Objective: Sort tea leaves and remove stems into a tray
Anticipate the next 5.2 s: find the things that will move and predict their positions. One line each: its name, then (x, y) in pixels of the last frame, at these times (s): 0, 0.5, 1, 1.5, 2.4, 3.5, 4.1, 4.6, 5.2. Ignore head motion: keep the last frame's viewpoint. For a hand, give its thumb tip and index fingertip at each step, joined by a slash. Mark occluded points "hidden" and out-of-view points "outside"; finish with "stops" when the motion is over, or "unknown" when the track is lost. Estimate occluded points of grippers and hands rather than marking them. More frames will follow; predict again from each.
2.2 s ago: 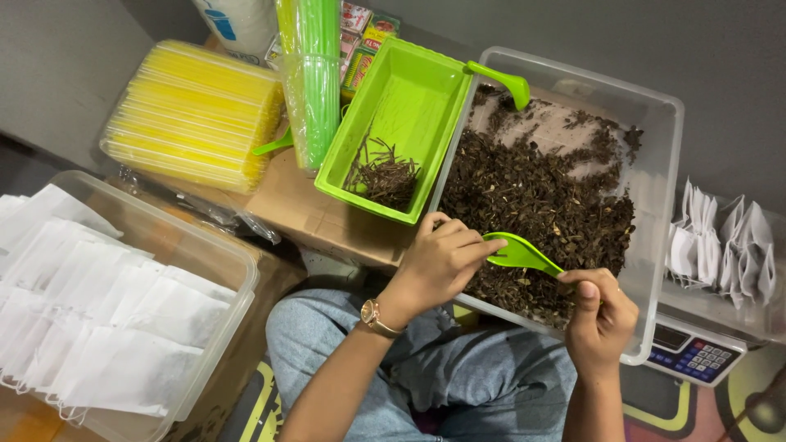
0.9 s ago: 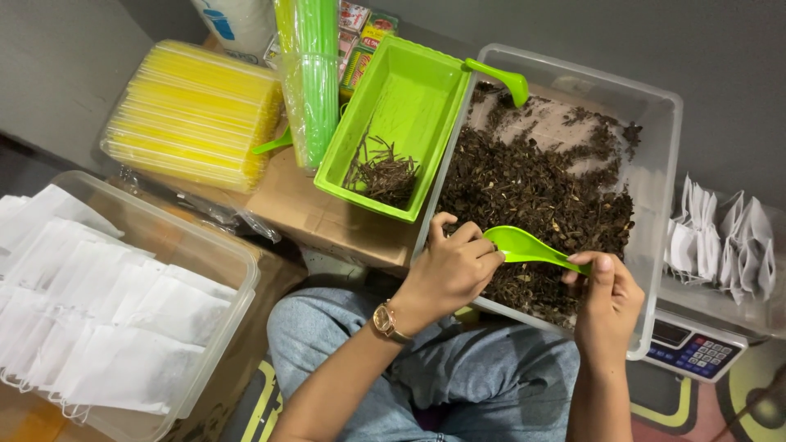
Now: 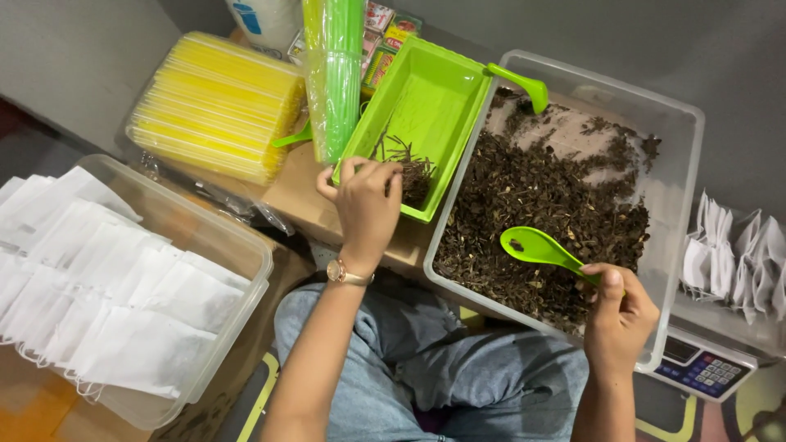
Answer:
green plastic spoon: (549, 252) (559, 251) (574, 310) (542, 298) (527, 287) (542, 268) (543, 269) (542, 270) (537, 264)
left hand: (400, 172)/(402, 166) (444, 192)/(444, 175) (469, 225)/(486, 196) (469, 225)/(484, 204) (477, 221)/(485, 208) (506, 253)/(497, 239) (503, 253)/(496, 245) (502, 247)/(494, 243) (432, 187)/(424, 182)
right hand: (613, 271)/(585, 270) (618, 275)/(593, 274) (636, 267)/(611, 301) (584, 272)/(569, 301) (553, 289)/(545, 301) (605, 274)/(577, 276) (607, 271)/(578, 274) (603, 272)/(576, 273) (582, 271)/(563, 270)

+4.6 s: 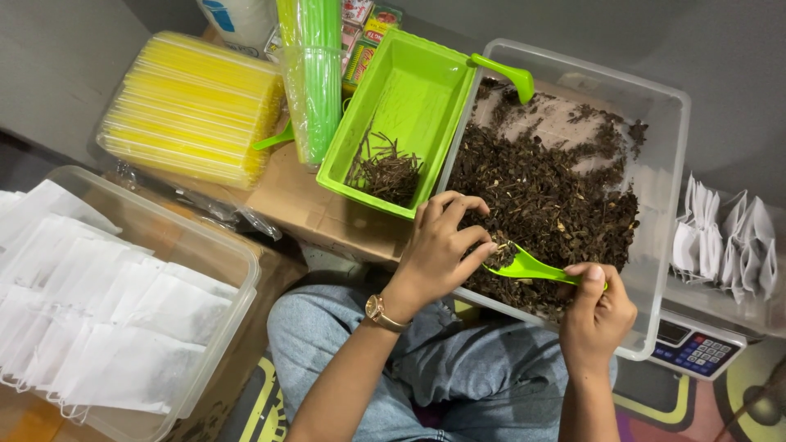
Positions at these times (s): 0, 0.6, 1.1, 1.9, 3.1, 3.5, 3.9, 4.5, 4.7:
green plastic spoon: (534, 268) (530, 262) (529, 262) (665, 293) (559, 288) (530, 284) (538, 273) (549, 252) (552, 250)
left hand: (494, 247)/(485, 243) (419, 189)/(411, 184) (419, 193)/(408, 175) (470, 216)/(464, 175) (464, 212)/(467, 181) (459, 208)/(463, 180) (461, 205)/(463, 177) (471, 211)/(472, 192) (469, 211)/(473, 192)
right hand: (596, 268)/(569, 270) (575, 268)/(556, 267) (574, 267)/(556, 266) (695, 284)/(706, 314) (594, 250)/(577, 281) (554, 261)/(535, 273) (587, 252)/(562, 270) (602, 252)/(586, 253) (608, 250)/(591, 251)

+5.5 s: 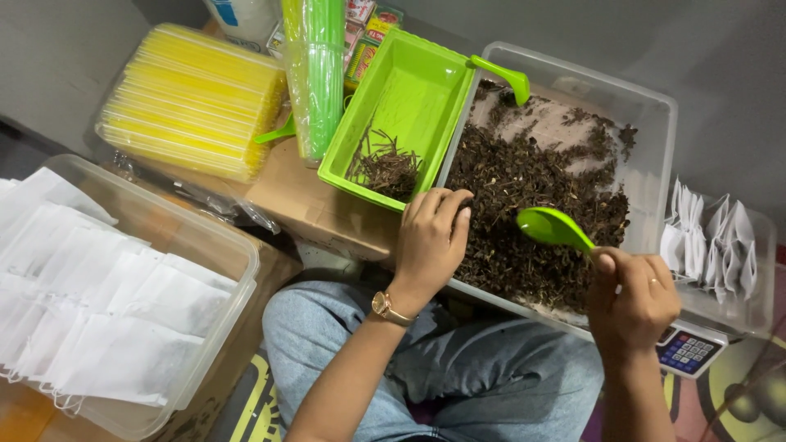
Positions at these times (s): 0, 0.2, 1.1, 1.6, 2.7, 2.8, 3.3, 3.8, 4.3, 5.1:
green plastic spoon: (565, 232) (553, 242) (527, 238) (522, 243) (536, 241) (539, 231) (540, 231) (540, 231) (583, 202) (544, 180)
left hand: (465, 211)/(470, 197) (472, 216)/(472, 202) (454, 226)/(465, 221) (461, 223)/(469, 220) (481, 233)/(478, 228) (480, 233)/(477, 228) (424, 178)/(416, 175) (395, 173)/(390, 153) (450, 205)/(463, 174) (454, 204)/(462, 178)
right hand: (602, 261)/(599, 257) (599, 247)/(592, 257) (583, 224)/(559, 237) (580, 222)/(556, 237) (597, 233)/(575, 239) (602, 244)/(585, 242) (589, 252)/(580, 250) (589, 250)/(579, 248) (662, 198)/(635, 213) (591, 182)/(579, 188)

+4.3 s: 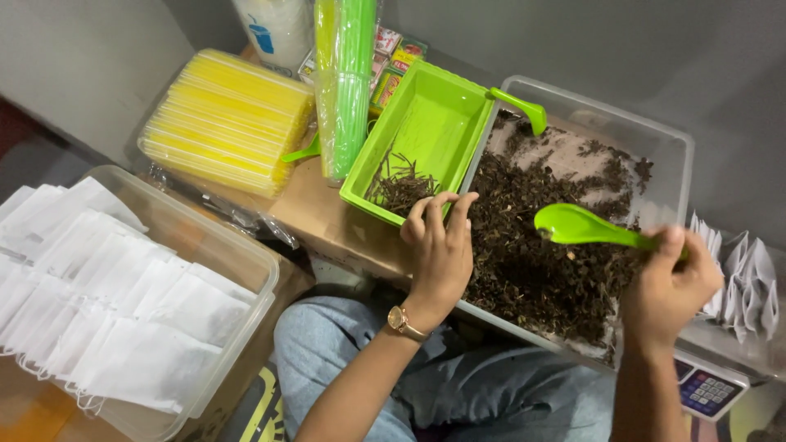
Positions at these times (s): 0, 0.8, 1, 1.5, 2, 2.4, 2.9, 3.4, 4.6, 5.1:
green plastic spoon: (593, 230) (555, 206) (557, 215) (565, 241) (587, 243) (588, 268) (561, 262) (553, 261) (549, 272) (551, 273)
left hand: (461, 226)/(475, 197) (465, 225)/(474, 200) (466, 225)/(476, 203) (466, 225)/(477, 207) (472, 227)/(479, 211) (473, 225)/(479, 213) (474, 226)/(478, 214) (482, 232)/(483, 224) (510, 284)/(507, 261) (507, 280)/(505, 263)
right hand: (672, 229)/(645, 243) (601, 210)/(589, 216) (602, 217)/(588, 223) (604, 273)/(598, 266) (623, 281)/(613, 268) (628, 293)/(619, 290) (611, 278)/(596, 274) (597, 279)/(583, 278) (610, 270)/(585, 278) (610, 273)/(588, 278)

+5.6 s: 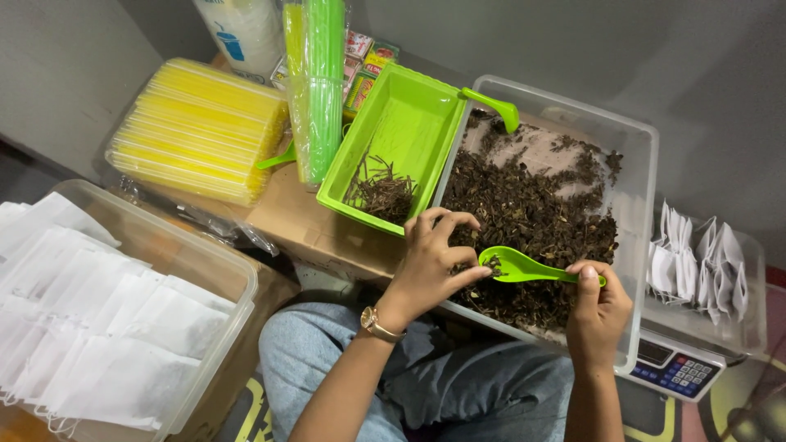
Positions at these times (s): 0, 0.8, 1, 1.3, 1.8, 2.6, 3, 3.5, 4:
green plastic spoon: (531, 269) (536, 266) (533, 267) (532, 270) (600, 242) (558, 249) (530, 279) (541, 260) (538, 226)
left hand: (488, 274)/(471, 268) (407, 199)/(395, 203) (391, 200)/(380, 173) (472, 249)/(466, 210) (473, 245)/(475, 216) (457, 241)/(466, 210) (460, 245)/(473, 219) stops
right hand: (587, 268)/(567, 272) (593, 268)/(572, 273) (591, 268)/(571, 270) (584, 266)/(562, 270) (632, 267)/(619, 264) (591, 288)/(585, 279) (566, 314)/(558, 304) (551, 275)/(550, 270) (573, 255)/(560, 237)

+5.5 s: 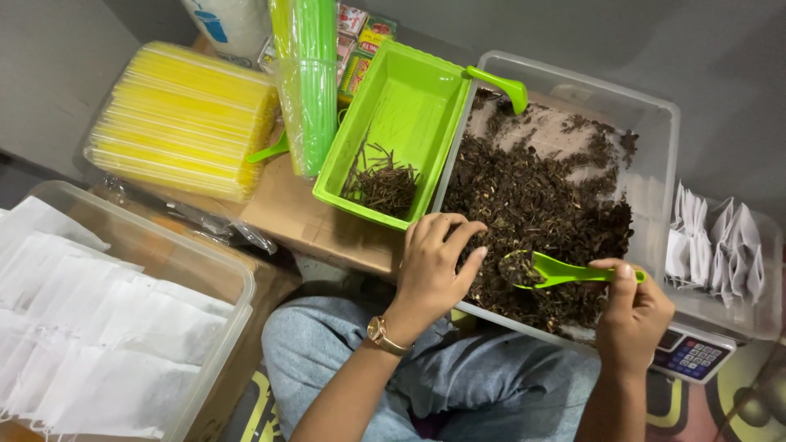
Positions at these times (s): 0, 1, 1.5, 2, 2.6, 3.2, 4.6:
green plastic spoon: (560, 271) (542, 269) (539, 272) (539, 271) (549, 264) stops
left hand: (484, 250)/(484, 229) (498, 264)/(516, 252) (502, 270)/(497, 269) (504, 266)/(503, 256) (495, 262)/(497, 231) (433, 212)/(432, 189) (506, 273)/(501, 270)
right hand: (623, 265)/(596, 261) (594, 262)/(569, 259) (587, 264)/(564, 260) (588, 264)/(565, 260) (608, 258)/(581, 256) (618, 256)/(588, 255) (617, 259)/(587, 259)

